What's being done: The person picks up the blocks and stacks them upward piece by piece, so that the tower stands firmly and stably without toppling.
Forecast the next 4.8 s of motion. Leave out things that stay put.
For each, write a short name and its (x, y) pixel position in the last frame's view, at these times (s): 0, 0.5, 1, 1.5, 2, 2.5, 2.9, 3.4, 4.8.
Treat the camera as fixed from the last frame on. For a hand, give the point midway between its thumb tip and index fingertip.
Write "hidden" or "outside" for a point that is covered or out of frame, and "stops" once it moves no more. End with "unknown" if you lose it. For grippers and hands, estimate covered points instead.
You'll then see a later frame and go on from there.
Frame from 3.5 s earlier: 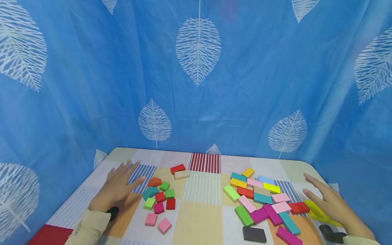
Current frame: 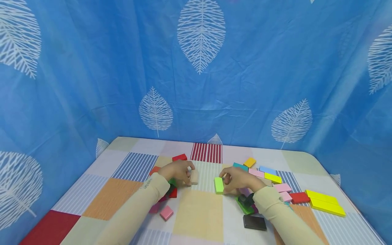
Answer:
natural wood block: (194, 177) (196, 188) stops
lime green block: (219, 185) (207, 188) stops
red block: (179, 158) (179, 158) (179, 158) (179, 158) (179, 158) (181, 159) (183, 160) (184, 161) (214, 186)
red block: (244, 182) (244, 182) (244, 182) (244, 182) (244, 182) (244, 180) (239, 182) (240, 182) (227, 186)
left hand: (193, 179) (195, 189) (195, 191) (194, 188) (181, 159) (174, 167) (180, 161) (183, 163) (214, 189)
right hand: (224, 187) (211, 190) (209, 192) (211, 189) (241, 177) (250, 184) (243, 183) (243, 185) (230, 190)

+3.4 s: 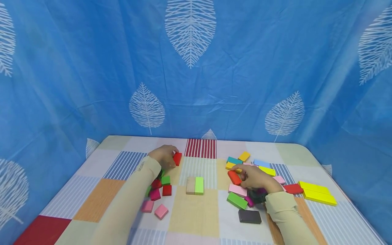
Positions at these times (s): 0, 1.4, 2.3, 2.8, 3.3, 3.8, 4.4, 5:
red block: (178, 159) (209, 182) (208, 186) stops
red block: (235, 178) (221, 182) (217, 186) stops
golden yellow block: (232, 166) (232, 166) (232, 166) (232, 166) (232, 166) (232, 166) (233, 167) (221, 172)
left hand: (177, 160) (208, 186) (198, 188) (199, 188) (199, 188) (196, 173) (189, 184) (189, 187)
right hand: (237, 180) (224, 186) (217, 191) (213, 190) (212, 190) (227, 172) (242, 171) (230, 175)

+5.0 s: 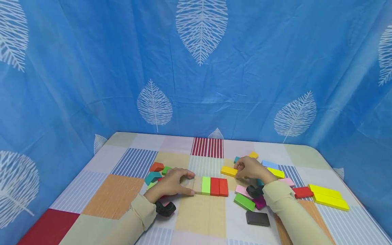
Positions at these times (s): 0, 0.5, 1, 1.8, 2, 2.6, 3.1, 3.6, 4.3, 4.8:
golden yellow block: (229, 171) (215, 170) (205, 172) stops
light pink block: (243, 191) (243, 191) (243, 191) (243, 191) (243, 191) (243, 191) (245, 191) (243, 187) (228, 173) (219, 174)
right hand: (238, 175) (223, 173) (213, 173) (211, 175) (211, 175) (230, 176) (251, 196) (250, 192) (236, 177) (228, 177)

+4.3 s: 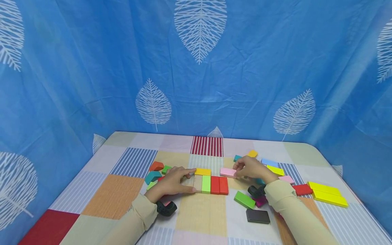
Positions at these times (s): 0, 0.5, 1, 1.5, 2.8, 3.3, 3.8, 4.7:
light pink block: (228, 172) (219, 172) stops
green block: (244, 200) (244, 200) (244, 200) (244, 200) (235, 203) (221, 204) (207, 199) (201, 196)
right hand: (236, 176) (228, 176) (226, 175) (234, 176) (240, 206) (229, 208) (215, 203) (210, 200)

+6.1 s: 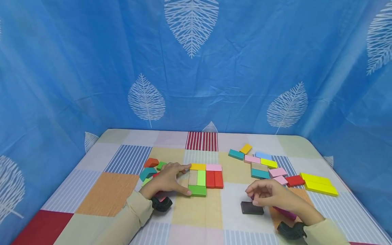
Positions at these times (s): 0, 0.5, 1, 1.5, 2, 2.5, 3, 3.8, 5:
dark brown block: (252, 208) (251, 208) (238, 205) (225, 198) (216, 193) stops
teal block: (236, 154) (236, 154) (236, 154) (236, 154) (236, 154) (236, 154) (236, 154) (233, 157) (213, 164)
right hand: (251, 198) (260, 210) (244, 208) (231, 202) (224, 197) (223, 195) (235, 165) (239, 159) (217, 166)

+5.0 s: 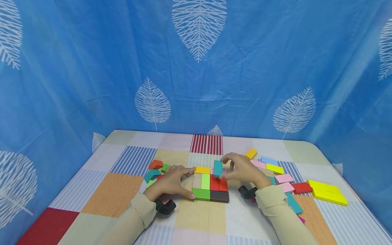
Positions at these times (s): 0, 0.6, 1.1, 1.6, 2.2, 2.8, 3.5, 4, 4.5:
teal block: (218, 168) (205, 178) (202, 179) stops
golden yellow block: (251, 154) (251, 154) (251, 154) (251, 154) (251, 154) (251, 153) (236, 161) (226, 169) (220, 179)
right hand: (222, 170) (209, 180) (206, 182) (214, 173) (250, 150) (255, 155) (241, 163) (230, 171) (223, 182)

